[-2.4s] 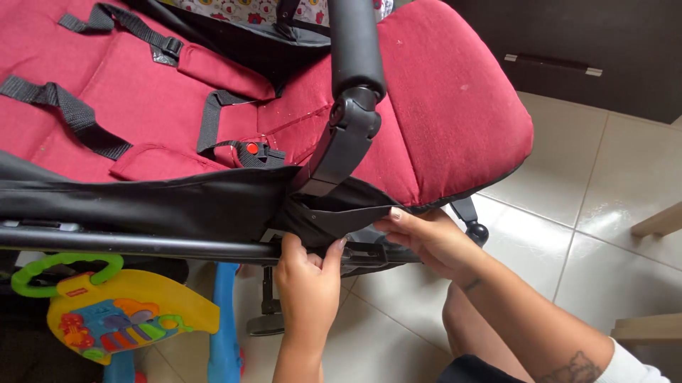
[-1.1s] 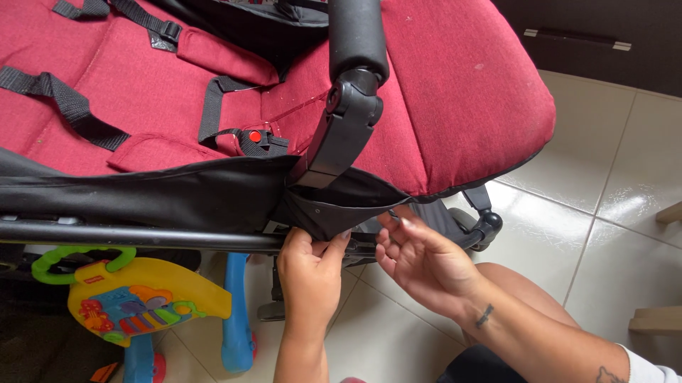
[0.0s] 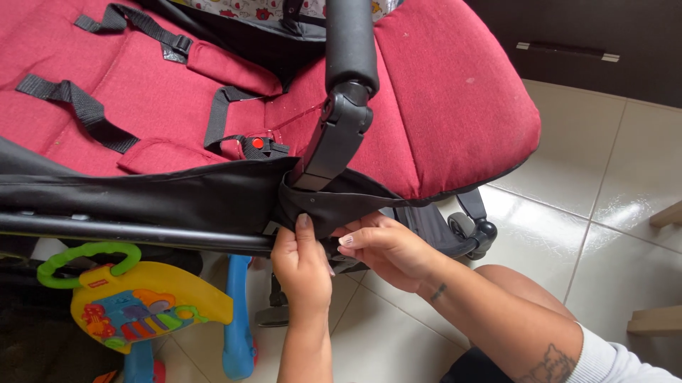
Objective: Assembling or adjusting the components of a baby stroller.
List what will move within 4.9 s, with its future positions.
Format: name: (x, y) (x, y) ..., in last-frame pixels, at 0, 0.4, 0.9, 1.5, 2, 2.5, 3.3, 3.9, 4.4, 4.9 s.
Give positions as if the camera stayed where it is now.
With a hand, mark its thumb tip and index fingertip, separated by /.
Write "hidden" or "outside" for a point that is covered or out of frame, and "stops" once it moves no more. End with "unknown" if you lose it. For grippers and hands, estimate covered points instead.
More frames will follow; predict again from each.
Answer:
red and black stroller seat cover with leg rest: (448, 106) (446, 104) (449, 86) (374, 82) (377, 93) (440, 110) (440, 106) (424, 82) (428, 79) (436, 74)
left hand: (302, 217)/(321, 222) (299, 214)/(314, 216) (305, 211)/(317, 213) (294, 219)/(292, 218) (296, 214)/(307, 233) (308, 214)/(309, 226) (325, 233)/(315, 231) (313, 214)/(307, 216) (313, 218)/(308, 212) (306, 209)/(302, 226)
right hand: (347, 239)/(327, 207) (419, 218)/(392, 210) (509, 121)/(443, 120) (367, 200)/(363, 119) (421, 179)/(411, 135) (423, 191)/(412, 183) (434, 216)/(413, 187) (440, 199)/(434, 198) (436, 198)/(427, 193) (444, 194)/(440, 179)

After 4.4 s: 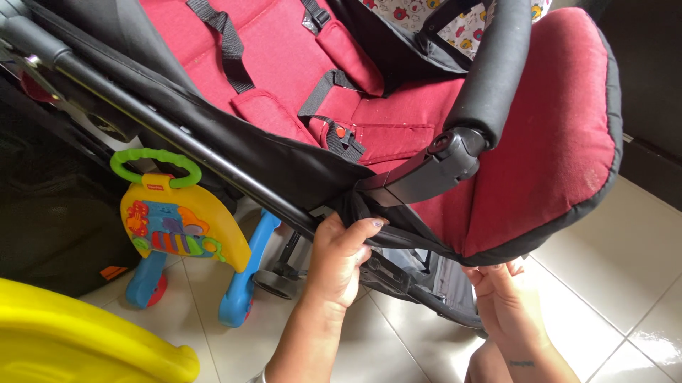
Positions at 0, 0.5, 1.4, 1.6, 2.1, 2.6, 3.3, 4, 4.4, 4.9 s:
red and black stroller seat cover with leg rest: (543, 144) (554, 143) (550, 230) (553, 236) (517, 131) (555, 171) (538, 171) (524, 162) (524, 159) (551, 170)
black padded stroller bumper bar: (499, 59) (499, 59) (507, 41) (510, 41) (570, 54) (436, 71) stops
left hand: (373, 223)/(370, 215) (373, 214)/(362, 226) (358, 203)/(354, 232) (357, 202)/(351, 235) (360, 213)/(350, 244) (339, 207)/(344, 216) (343, 209)/(333, 205) (330, 195)/(313, 200) (331, 201)/(318, 198) (381, 245)/(362, 249)
right hand: (492, 257)/(484, 247) (499, 256)/(501, 239) (425, 180)/(397, 162) (426, 187)/(411, 168) (518, 194)/(526, 188) (405, 221)/(406, 209) (380, 216)/(389, 204) (364, 210)/(379, 207) (368, 212)/(394, 228) outside

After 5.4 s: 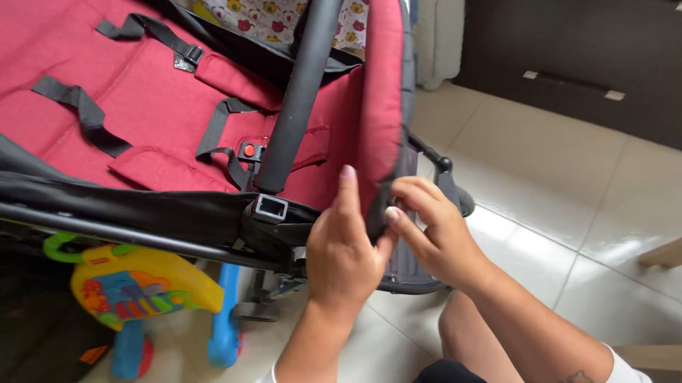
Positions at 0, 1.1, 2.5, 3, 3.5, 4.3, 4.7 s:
red and black stroller seat cover with leg rest: (378, 112) (383, 116) (335, 90) (306, 98) stops
left hand: (396, 219)/(347, 170) (389, 174)/(365, 179) (247, 116)/(269, 107) (204, 129)/(219, 112) (315, 249)/(316, 239) (313, 240)/(315, 232) (301, 240)/(304, 209)
right hand: (392, 213)/(386, 193) (370, 250)/(390, 248) (361, 251)/(389, 238) (345, 260)/(343, 214) (323, 244)/(335, 212) (342, 227)/(331, 209) (319, 234)/(323, 215)

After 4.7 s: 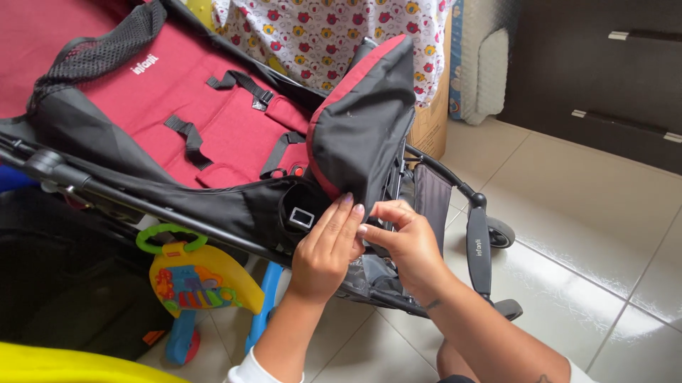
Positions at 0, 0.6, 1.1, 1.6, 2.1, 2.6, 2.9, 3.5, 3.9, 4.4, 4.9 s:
red and black stroller seat cover with leg rest: (360, 126) (362, 114) (368, 109) (366, 113) (381, 134) (389, 134) (385, 145) (382, 134) (382, 125) (389, 129) (389, 129)
left hand: (350, 229)/(355, 205) (356, 211)/(354, 169) (354, 199)/(360, 161) (372, 166)/(356, 170) (361, 169)/(341, 198) (356, 167)/(338, 206) (354, 170)/(338, 205) (336, 166)/(341, 198) (315, 148)/(327, 178) (316, 167)/(333, 178) (384, 253)/(357, 249)
right hand: (363, 229)/(367, 215) (368, 202)/(365, 195) (374, 220)/(379, 195) (369, 230)/(380, 214) (366, 287)/(373, 264) (417, 264)/(424, 239) (408, 247)/(387, 251) (385, 253)/(381, 268) (386, 256)/(377, 265) (403, 258)/(403, 268) (404, 181)/(401, 194)

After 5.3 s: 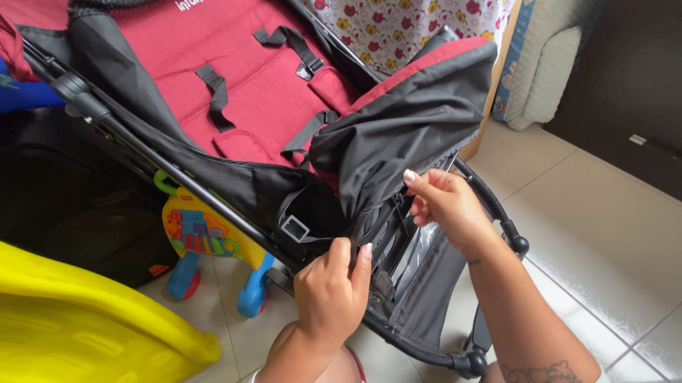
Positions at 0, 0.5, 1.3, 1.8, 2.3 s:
red and black stroller seat cover with leg rest: (405, 117) (401, 118) (382, 133) (401, 141) (403, 148)
left hand: (368, 247)/(351, 264) (369, 253)/(353, 260) (334, 276)/(329, 259) (355, 260)/(368, 254) (357, 263)/(355, 248)
right hand: (409, 174)/(417, 196) (432, 128)/(434, 143) (505, 162)/(496, 175) (400, 263)/(395, 254) (405, 254)/(396, 245)

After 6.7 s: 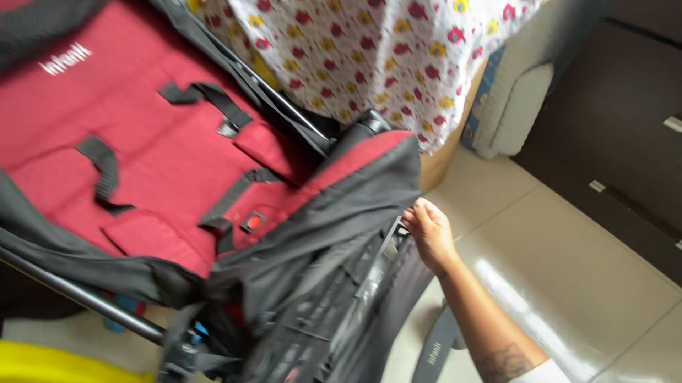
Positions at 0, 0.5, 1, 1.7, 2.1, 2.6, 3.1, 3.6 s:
red and black stroller seat cover with leg rest: (325, 218) (320, 282) (400, 267) (418, 241) (446, 238) (434, 236) (432, 244) (397, 255)
right hand: (421, 206)/(414, 207) (429, 280)/(422, 268) (438, 270)/(442, 252) (460, 295)/(455, 262) (457, 281)/(473, 252) (455, 262)/(469, 245) (462, 250)/(471, 237) (459, 263)/(465, 234)

